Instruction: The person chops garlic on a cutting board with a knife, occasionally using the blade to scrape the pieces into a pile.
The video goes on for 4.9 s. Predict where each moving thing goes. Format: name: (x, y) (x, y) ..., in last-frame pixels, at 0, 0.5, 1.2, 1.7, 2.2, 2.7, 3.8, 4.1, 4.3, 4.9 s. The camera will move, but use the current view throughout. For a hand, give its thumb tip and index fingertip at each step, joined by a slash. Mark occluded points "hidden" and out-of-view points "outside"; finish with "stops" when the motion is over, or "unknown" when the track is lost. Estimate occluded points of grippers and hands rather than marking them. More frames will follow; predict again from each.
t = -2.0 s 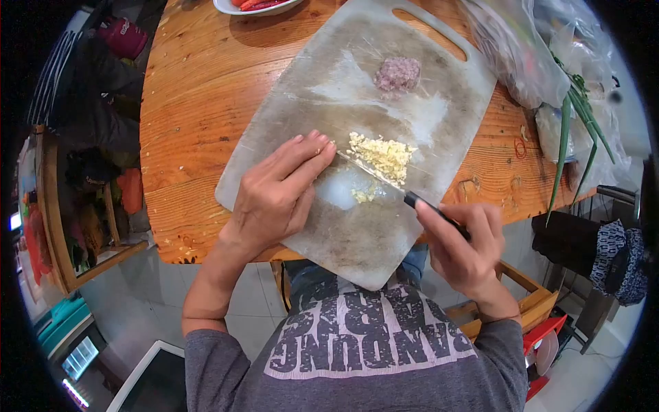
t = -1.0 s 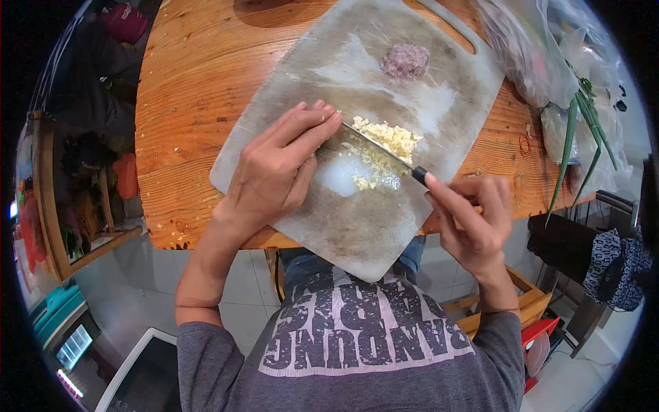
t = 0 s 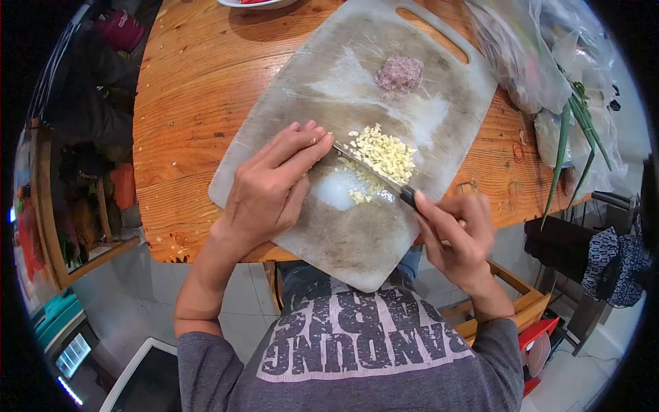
black-handled kitchen knife: (395, 187) (404, 171) (409, 159) (411, 148) (414, 153) (407, 151) (406, 164) (402, 180) (397, 186) (381, 190)
left hand: (293, 166)/(330, 136) (299, 164)/(336, 133) (297, 166)/(336, 133) (300, 164)/(337, 127) (301, 165)/(337, 127) (300, 162)/(339, 123) (304, 177)/(344, 140) (297, 178)/(340, 138) (292, 177)/(337, 137) (294, 177)/(332, 139)
right hand: (426, 216)/(423, 194) (434, 198)/(433, 173) (443, 181)/(429, 153) (445, 173)/(431, 145) (446, 168)/(429, 142) (444, 172)/(427, 147) (438, 195)/(424, 165) (437, 219)/(419, 186) (431, 227)/(411, 192) (413, 227)/(396, 196)

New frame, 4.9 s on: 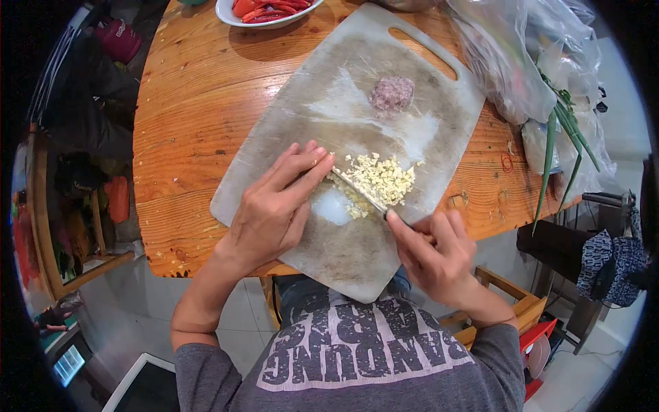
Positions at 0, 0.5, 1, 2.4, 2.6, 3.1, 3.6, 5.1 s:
black-handled kitchen knife: (377, 205) (391, 192) (405, 177) (407, 173) (405, 178) (402, 188) (394, 197) (397, 178)
left hand: (294, 194)/(331, 157) (297, 188)/(336, 150) (304, 193)/(344, 153) (309, 193)/(350, 156) (308, 192)/(348, 157) (301, 194)/(344, 156) (300, 188)/(339, 150) (300, 182)/(337, 143)
right hand: (408, 238)/(392, 210) (420, 217)/(404, 195) (437, 197)/(427, 175) (442, 199)/(426, 177) (437, 199)/(421, 176) (435, 218)/(420, 185) (422, 225)/(409, 197) (417, 198)/(410, 172)

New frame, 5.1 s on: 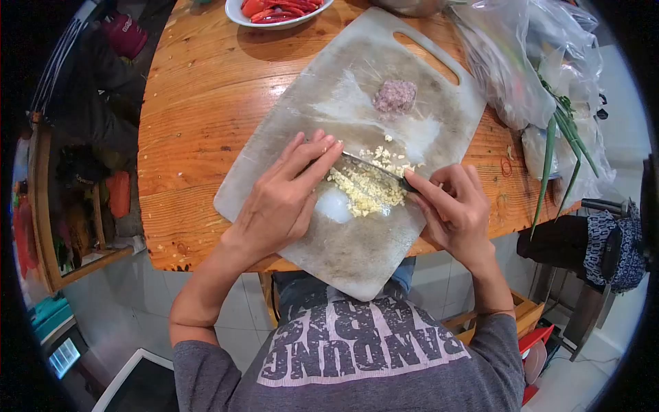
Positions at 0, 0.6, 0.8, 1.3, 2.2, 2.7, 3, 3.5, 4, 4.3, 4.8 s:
black-handled kitchen knife: (397, 178) (410, 163) (418, 173) (437, 158) (415, 218) (411, 169) (402, 150) (433, 140) (385, 139) (381, 144) (405, 140)
left hand: (303, 180)/(341, 143) (306, 179)/(340, 127) (304, 179)/(339, 129) (302, 178)/(337, 133) (290, 168)/(326, 121) (284, 168)/(315, 114) (281, 169)/(307, 113) (285, 164)/(315, 113) (273, 159)/(296, 107) (277, 159)/(300, 107) (276, 161)/(301, 109)
right hand: (416, 199)/(410, 173) (438, 189)/(433, 164) (444, 200)/(440, 176) (457, 192)/(462, 170) (447, 224)/(437, 203) (446, 176)/(435, 154) (439, 160)/(427, 137) (463, 164)/(459, 139) (423, 138)/(408, 124) (420, 130)/(403, 118) (443, 136)/(427, 119)

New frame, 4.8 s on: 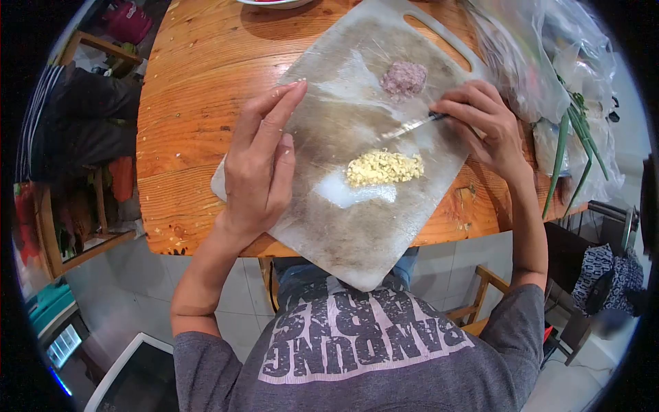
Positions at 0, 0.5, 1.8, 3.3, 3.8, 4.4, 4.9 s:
black-handled kitchen knife: (414, 125) (395, 124) (408, 195) (415, 162) (424, 188) (402, 162) (389, 183)
left hand: (276, 141)/(303, 86) (268, 139)/(293, 86) (276, 155)/(288, 94) (270, 139)/(273, 84) (273, 134)/(281, 87) (294, 156)/(333, 110) (299, 160)/(348, 110)
right hand: (454, 122)/(438, 104) (442, 124)/(420, 105) (431, 233)/(436, 207) (454, 154)/(444, 141) (458, 182)/(444, 165) (434, 201)/(435, 170) (412, 234)/(411, 187)

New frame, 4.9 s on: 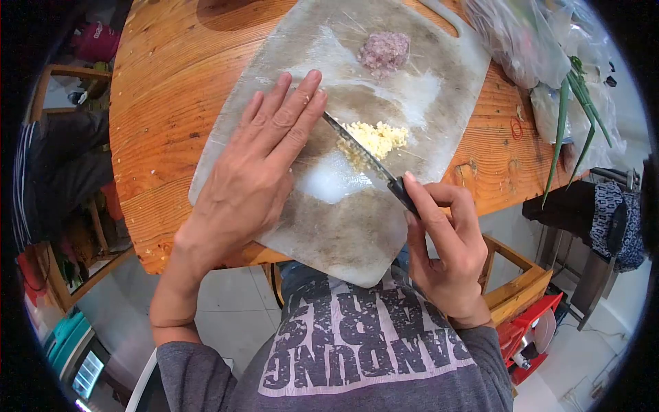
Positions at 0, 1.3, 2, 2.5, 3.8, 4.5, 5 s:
black-handled kitchen knife: (381, 171) (366, 174) (378, 161) (384, 168) (385, 164) (384, 155) (385, 168)
left hand: (276, 158)/(323, 94) (284, 169)/(319, 101) (279, 169)/(313, 100) unknown
right hand: (413, 225)/(407, 175) (406, 233)/(387, 190) (415, 205)/(409, 175) (422, 215)/(413, 187) (421, 207)/(418, 181) (424, 190)/(420, 163) (434, 207)/(421, 179)

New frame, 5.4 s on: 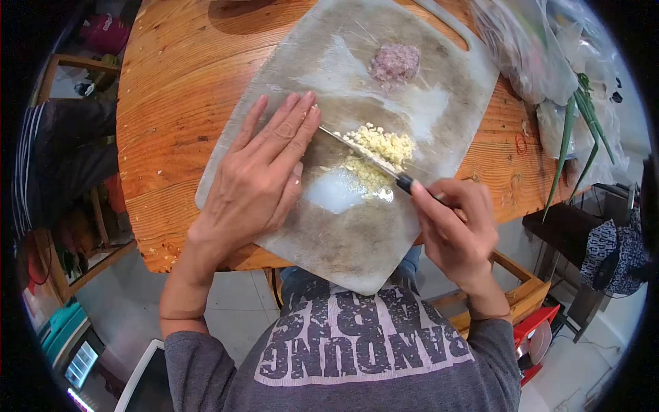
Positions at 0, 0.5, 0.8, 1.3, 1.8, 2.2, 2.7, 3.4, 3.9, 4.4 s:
black-handled kitchen knife: (387, 170) (387, 179) (394, 174) (383, 183) (406, 184) (411, 182) (416, 135) (424, 189) (425, 129) (423, 148)
left hand: (289, 168)/(317, 107) (286, 172)/(315, 114) (287, 168)/(315, 110) (273, 174)/(305, 122) (274, 189)/(309, 140) (278, 189)/(316, 140) (289, 177)/(313, 120) (279, 161)/(301, 107) (267, 155)/(300, 103) (271, 161)/(311, 117)
right hand: (424, 211)/(415, 186) (419, 218)/(409, 197) (427, 200)/(420, 176) (419, 222)/(415, 194) (433, 225)/(440, 197) (445, 209)/(444, 183) (457, 158)/(448, 134) (460, 194)/(451, 174) (462, 156)/(455, 129) (461, 167)/(453, 141)

